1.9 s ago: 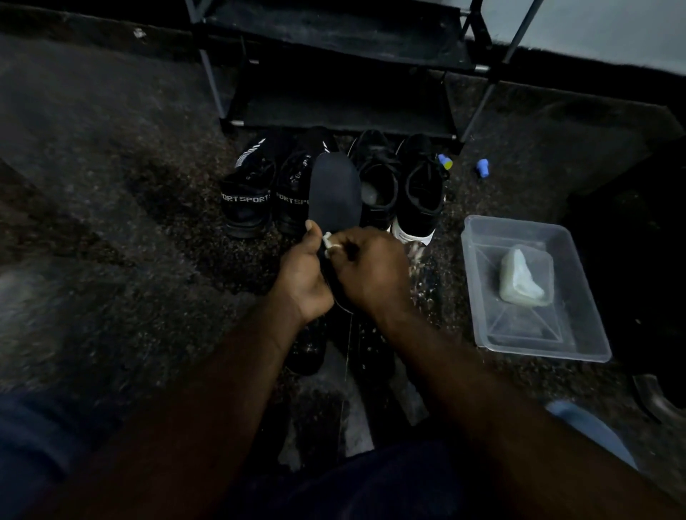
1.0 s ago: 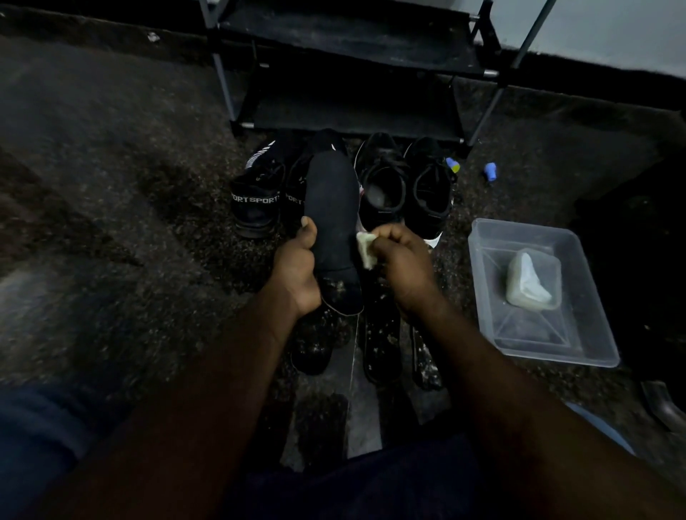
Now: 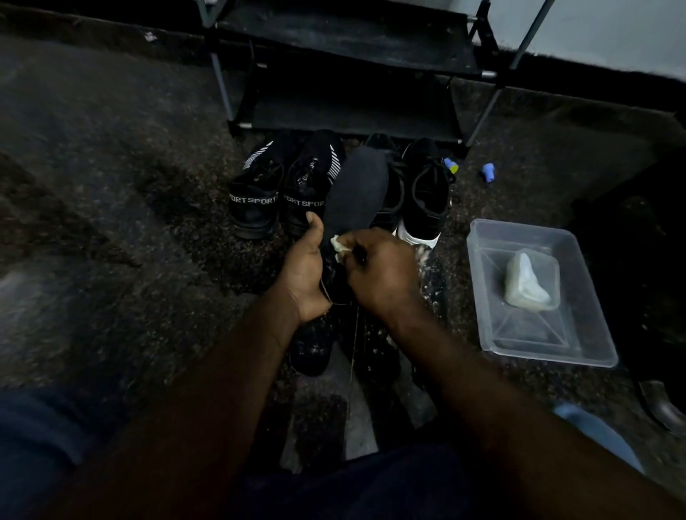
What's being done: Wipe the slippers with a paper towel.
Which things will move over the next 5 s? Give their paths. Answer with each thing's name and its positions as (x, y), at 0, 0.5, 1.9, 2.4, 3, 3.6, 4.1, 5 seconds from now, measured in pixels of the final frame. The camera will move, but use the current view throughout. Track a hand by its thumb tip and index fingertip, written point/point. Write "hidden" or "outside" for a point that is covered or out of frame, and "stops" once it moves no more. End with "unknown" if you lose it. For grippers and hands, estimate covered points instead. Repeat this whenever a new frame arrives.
black insole: (350, 218) (349, 213) (359, 172) (348, 201) (348, 202) (341, 214) (335, 211) (334, 209)
crumpled paper towel: (340, 248) (329, 241) (327, 209) (327, 234) (327, 237) (345, 250) (335, 287) (321, 277)
left hand: (313, 211)/(363, 229) (320, 215)/(368, 233) (325, 216)/(366, 228) (315, 213)/(360, 223) (317, 209)/(360, 224) (315, 214)/(356, 225) (305, 208)/(345, 217) (303, 203)/(348, 215)
right hand: (347, 252)/(340, 239) (332, 244)/(328, 242) (339, 209)/(329, 203) (336, 233)/(331, 224) (334, 233)/(333, 230) (354, 251)/(349, 244) (348, 287)/(338, 282) (332, 281)/(325, 273)

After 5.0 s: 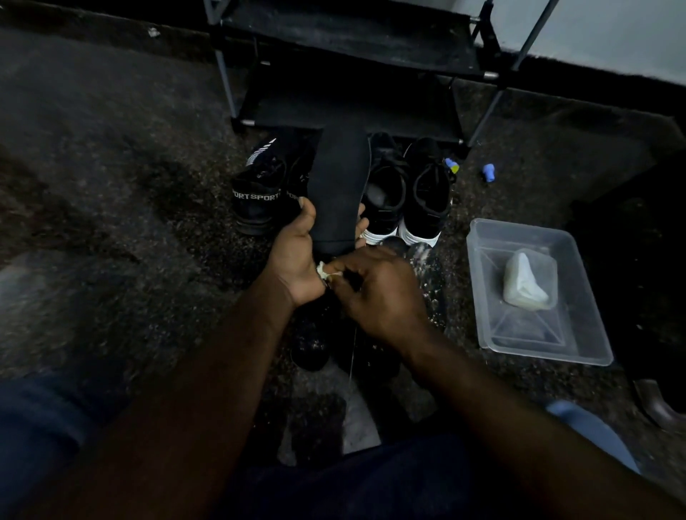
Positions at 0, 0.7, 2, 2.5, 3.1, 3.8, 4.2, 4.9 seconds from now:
black insole: (337, 206) (351, 200) (343, 209) (336, 212) (337, 208) (342, 216) (345, 227) (326, 217)
crumpled paper towel: (324, 272) (345, 238) (324, 271) (324, 282) (384, 238) (384, 191) (352, 209) (348, 279)
left hand: (306, 199)/(350, 212) (319, 201)/(367, 216) (312, 201)/(353, 222) (303, 203)/(359, 218) (305, 205)/(342, 212) (323, 212)/(355, 219) (332, 221)/(347, 217) (298, 223)/(311, 215)
right hand: (335, 277)/(328, 269) (354, 237)/(353, 237) (338, 278)/(329, 273) (335, 286)/(326, 282) (394, 242)/(396, 231) (395, 198)/(391, 174) (366, 214)/(359, 203) (351, 276)/(351, 276)

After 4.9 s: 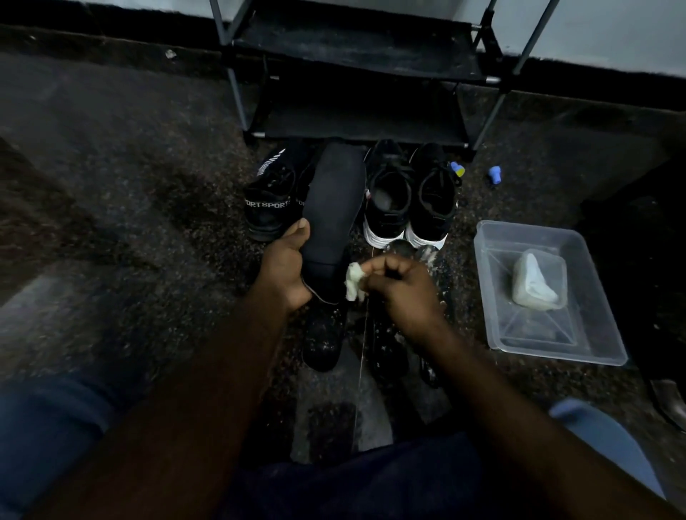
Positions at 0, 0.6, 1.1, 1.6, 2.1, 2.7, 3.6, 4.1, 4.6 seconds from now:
black insole: (331, 221) (248, 317) (232, 289) stops
crumpled paper towel: (355, 281) (305, 300) (339, 307) (365, 301) (369, 279) (333, 283) (340, 220) (340, 210) (316, 223)
black insole with white specks: (326, 324) (326, 324) (326, 324) (327, 308) (348, 300) (278, 360) (319, 314) (318, 313) (321, 308)
left hand: (306, 228)/(319, 221) (242, 298)/(243, 289) (278, 283)/(277, 273) (312, 276)/(301, 277) (343, 275)/(342, 263) (274, 201)/(346, 216) (308, 201)/(353, 206) (314, 206)/(362, 222) (302, 204)/(345, 211)
right hand: (358, 278)/(358, 278) (311, 307)/(305, 301) (348, 302)/(337, 294) (364, 289)/(364, 299) (366, 263)/(368, 279) (326, 257)/(331, 270) (347, 225)/(347, 213) (350, 213)/(343, 207) (328, 229)/(318, 227)

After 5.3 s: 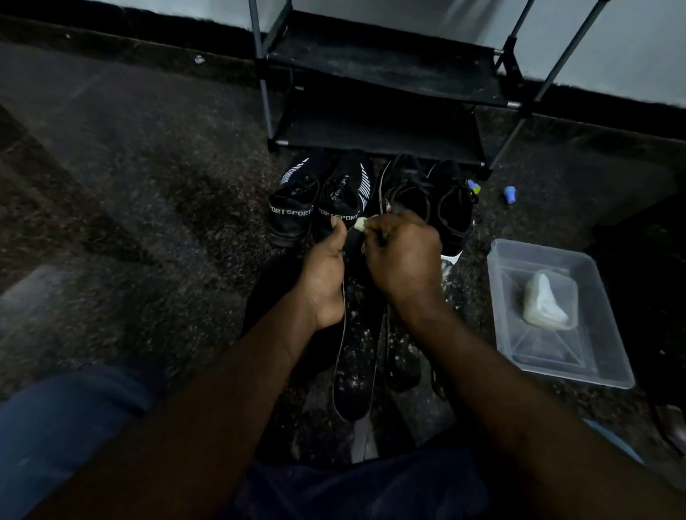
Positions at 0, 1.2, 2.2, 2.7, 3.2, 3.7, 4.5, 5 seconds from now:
crumpled paper towel: (360, 224) (367, 255) (360, 255) (351, 245) (343, 249) (346, 248) (373, 232) (358, 239)
black insole with white specks: (361, 319) (357, 314) (358, 316) (359, 324) (358, 323) (360, 324) (382, 316) (375, 318)
left hand: (338, 217)/(384, 234) (338, 218)/(380, 232) (340, 222)/(382, 238) (343, 223)/(372, 233) (317, 211)/(372, 227) (339, 207)/(376, 227) (345, 216)/(388, 229) (347, 219)/(386, 232)
right hand: (370, 230)/(364, 224) (377, 266)/(371, 255) (369, 266)/(363, 255) (362, 261)/(350, 239) (350, 251)/(343, 241) (356, 253)/(346, 244) (386, 244)/(380, 231) (369, 248)/(364, 241)

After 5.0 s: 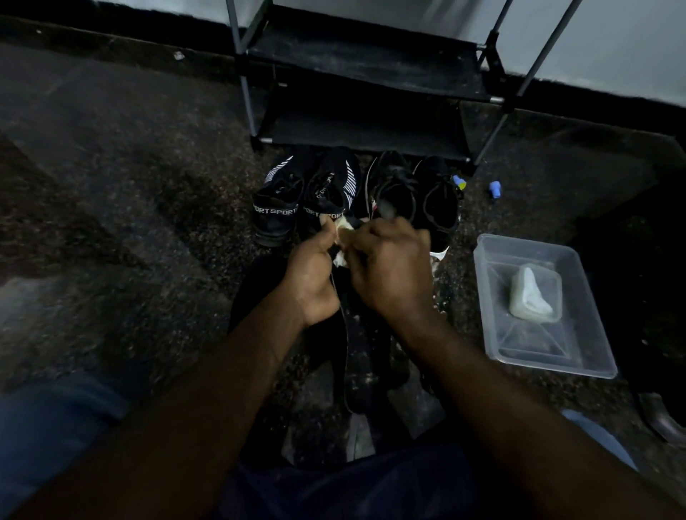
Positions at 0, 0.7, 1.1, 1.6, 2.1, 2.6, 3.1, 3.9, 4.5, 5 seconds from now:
crumpled paper towel: (342, 238) (373, 230) (378, 267) (385, 259) (397, 255) (364, 229) (355, 256) (347, 247) (350, 259) (373, 234)
black insole with white specks: (361, 317) (375, 313) (349, 303) (355, 298) (352, 292) (350, 293) (348, 307) (344, 302) stops
left hand: (331, 217)/(371, 230) (328, 212)/(374, 224) (315, 204)/(356, 215) (324, 202)/(371, 219) (327, 207)/(375, 231) (337, 210)/(381, 227) (344, 216)/(383, 233) (334, 212)/(375, 226) (333, 215)/(371, 231) (337, 219)/(382, 233)
right hand: (352, 246)/(348, 240) (383, 233)/(378, 226) (379, 261)/(376, 257) (384, 257)/(391, 251) (401, 247)/(410, 253) (383, 238)/(372, 225) (361, 257)/(359, 253) (354, 255)/(355, 250) (361, 268)/(361, 267) (378, 234)/(385, 234)

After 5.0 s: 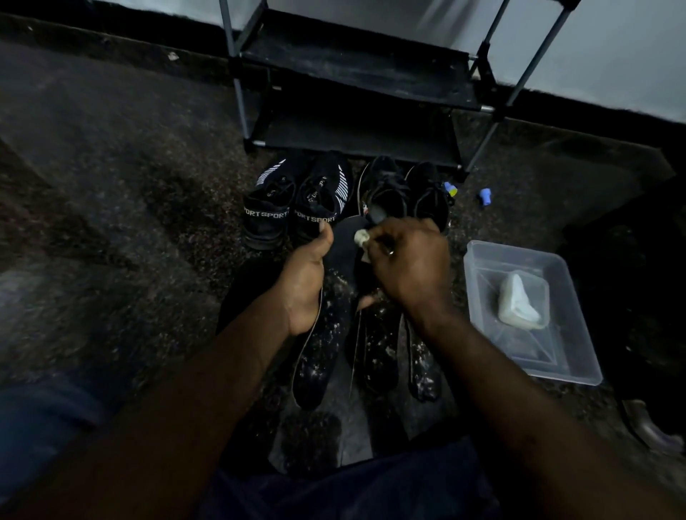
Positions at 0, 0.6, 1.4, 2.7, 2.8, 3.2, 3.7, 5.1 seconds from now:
crumpled paper towel: (362, 239) (365, 245) (360, 265) (355, 264) (343, 260) (362, 257) (359, 215) (347, 219)
black insole with white specks: (334, 307) (336, 308) (334, 296) (340, 284) (341, 292) (341, 275) (346, 285) (338, 285)
left hand: (326, 223)/(371, 238) (327, 223)/(375, 242) (322, 218)/(366, 240) (333, 220)/(360, 241) (336, 230)/(370, 252) (322, 218)/(361, 238) (345, 225)/(373, 248) (328, 226)/(356, 246)
right hand: (367, 239)/(374, 239) (373, 243)/(370, 242) (360, 263)/(363, 261) (364, 264)/(360, 262) (351, 256)/(347, 253) (365, 255)/(365, 252) (371, 212)/(364, 208) (354, 226)/(352, 224)

